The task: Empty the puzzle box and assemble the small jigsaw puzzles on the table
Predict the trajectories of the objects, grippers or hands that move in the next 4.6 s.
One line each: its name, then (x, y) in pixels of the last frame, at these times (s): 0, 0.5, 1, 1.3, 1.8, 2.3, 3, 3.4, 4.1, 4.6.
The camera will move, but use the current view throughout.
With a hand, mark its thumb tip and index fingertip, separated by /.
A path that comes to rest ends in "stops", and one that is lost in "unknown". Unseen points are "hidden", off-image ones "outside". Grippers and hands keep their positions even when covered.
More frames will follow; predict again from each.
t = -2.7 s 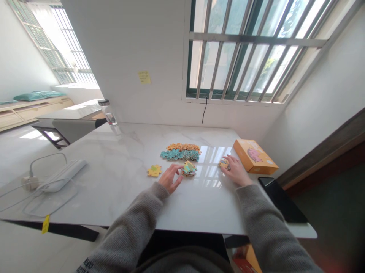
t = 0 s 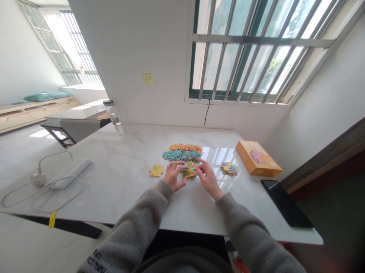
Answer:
yellow and green puzzle piece: (189, 171) (157, 170) (157, 170) (161, 171) (157, 169) (157, 169) hidden hidden hidden hidden
teal puzzle piece with orange-red edge: hidden (190, 167) (190, 167) (190, 167) (191, 168) (191, 170) (158, 170) stops
left hand: (184, 177)/(187, 168) (150, 176)/(155, 170) (151, 176)/(156, 171) (164, 173)/(166, 169) (187, 172)/(188, 167) (184, 178)/(184, 174) (153, 175)/(156, 169) (150, 175)/(153, 169) (159, 174)/(162, 171) (182, 179)/(188, 171)
right hand: (197, 168)/(197, 160) (201, 167)/(200, 159) (199, 171)/(194, 167) (197, 173)/(192, 169) (196, 174)/(192, 170) (195, 176)/(193, 167) (198, 172)/(196, 163) (198, 173)/(194, 166) (195, 173)/(193, 166) (192, 178)/(192, 166)

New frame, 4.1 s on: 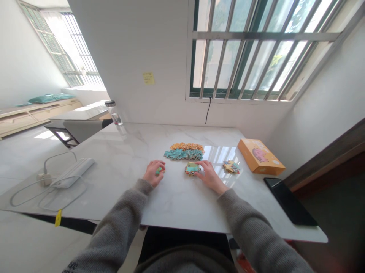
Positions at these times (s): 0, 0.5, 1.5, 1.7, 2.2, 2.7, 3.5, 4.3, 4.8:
olive green and teal puzzle piece: (192, 168) (192, 171) (195, 172) (194, 173) (193, 175) (176, 167) (158, 166) (150, 162) (150, 161)
left hand: (161, 173)/(163, 170) (184, 178)/(189, 170) (189, 180)/(192, 172) (190, 179)/(191, 173) (188, 182)/(193, 175) (172, 175)/(176, 169) (152, 172)/(155, 166) (148, 167)/(149, 162) (149, 167)/(149, 162)
right hand: (196, 172)/(194, 164) (193, 177)/(193, 164) (201, 168)/(200, 157) (199, 169)/(199, 158) (199, 170)/(198, 158) (200, 169)/(199, 159) (200, 171)/(194, 165) (168, 183)/(160, 179) (161, 174)/(161, 170)

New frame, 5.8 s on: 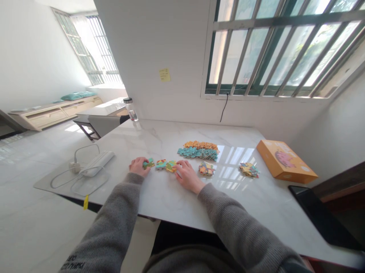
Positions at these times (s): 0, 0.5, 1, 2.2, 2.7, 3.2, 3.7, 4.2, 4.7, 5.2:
teal puzzle piece with orange-red edge: (161, 165) (160, 166) (162, 182) (162, 182) (162, 182) (162, 182) (162, 182) (161, 181) (170, 181) (170, 183)
olive green and teal puzzle piece: (149, 163) (148, 163) (148, 163) (149, 161) (157, 164) (172, 165) stops
left hand: (148, 167)/(148, 162) (160, 172)/(163, 162) (165, 175)/(169, 166) (153, 165)/(156, 159) (155, 169)/(157, 162) (168, 171)/(173, 164) (168, 171)/(173, 165) (158, 187)/(162, 180) (161, 191)/(168, 186) (163, 188)/(169, 183)
right hand: (177, 174)/(173, 168) (178, 172)/(176, 166) (175, 173)/(177, 164) (175, 173)/(174, 163) (178, 169)/(178, 159) (182, 166)/(181, 156) (182, 165)/(182, 156) (182, 169)/(180, 158) (188, 175)/(185, 163) (208, 166)/(204, 158)

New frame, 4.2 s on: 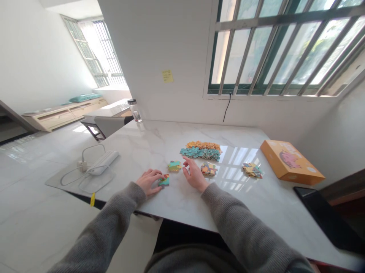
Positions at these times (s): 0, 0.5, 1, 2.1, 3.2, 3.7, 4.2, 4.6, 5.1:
teal puzzle piece with orange-red edge: (164, 180) (172, 180) (173, 182) (180, 182) stops
orange and brown puzzle piece: (209, 168) (209, 168) (208, 169) (208, 169) (211, 171) (204, 164) (174, 164) stops
left hand: (160, 186)/(165, 179) (163, 190)/(170, 185) (165, 187)/(172, 182) (205, 174)/(207, 166) (205, 174)/(209, 166) (198, 168)/(202, 163) (169, 167)/(171, 164) stops
right hand: (184, 169)/(182, 158) (190, 175)/(187, 163) (210, 166)/(205, 158) (214, 174)/(212, 165) (217, 165)/(218, 158) (221, 164)/(220, 156) (218, 168)/(214, 162) (217, 168)/(212, 165) (211, 173)/(210, 168)

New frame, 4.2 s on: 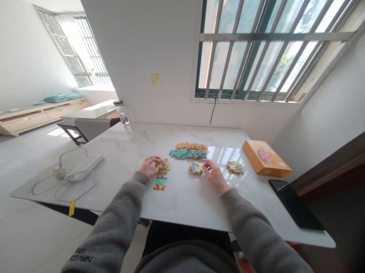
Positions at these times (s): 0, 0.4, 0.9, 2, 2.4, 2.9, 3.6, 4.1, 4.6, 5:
gray, teal and yellow puzzle piece: (197, 168) (197, 168) (197, 168) (198, 174) (196, 176) (177, 164) (162, 166) stops
left hand: (157, 169)/(160, 165) (158, 171)/(160, 168) (159, 169)/(162, 167) (192, 181)/(196, 173) (191, 180)/(195, 175) (171, 170)/(175, 166) (158, 171)/(160, 167) (159, 168)/(162, 164) (188, 179)/(193, 167) (190, 176)/(190, 166)
right hand: (204, 167)/(201, 161) (204, 167)/(199, 164) (199, 173)/(198, 167) (201, 169)/(201, 158) (196, 171)/(196, 159) (203, 167)/(200, 162) (201, 171)/(197, 167) (200, 173)/(199, 165) (198, 178)/(195, 165) (197, 172)/(197, 159)

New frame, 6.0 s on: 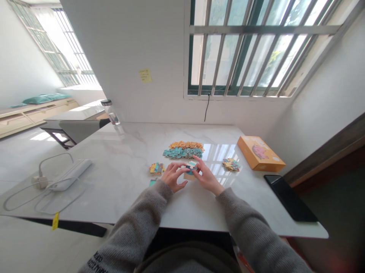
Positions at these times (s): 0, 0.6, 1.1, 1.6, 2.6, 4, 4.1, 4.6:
blue and beige puzzle piece: (189, 173) (159, 161) (157, 168) stops
left hand: (185, 180)/(189, 172) (157, 168)/(159, 162) (152, 173)/(156, 168) (155, 172)/(158, 164) (158, 175)/(162, 166) (185, 174)/(186, 168) (187, 175)/(187, 168) (187, 177)/(192, 170)
right hand: (193, 169)/(193, 156) (196, 170)/(194, 165) (195, 171)/(194, 170) (195, 171)/(192, 164) (194, 173)/(192, 159) (195, 169)/(196, 155) stops

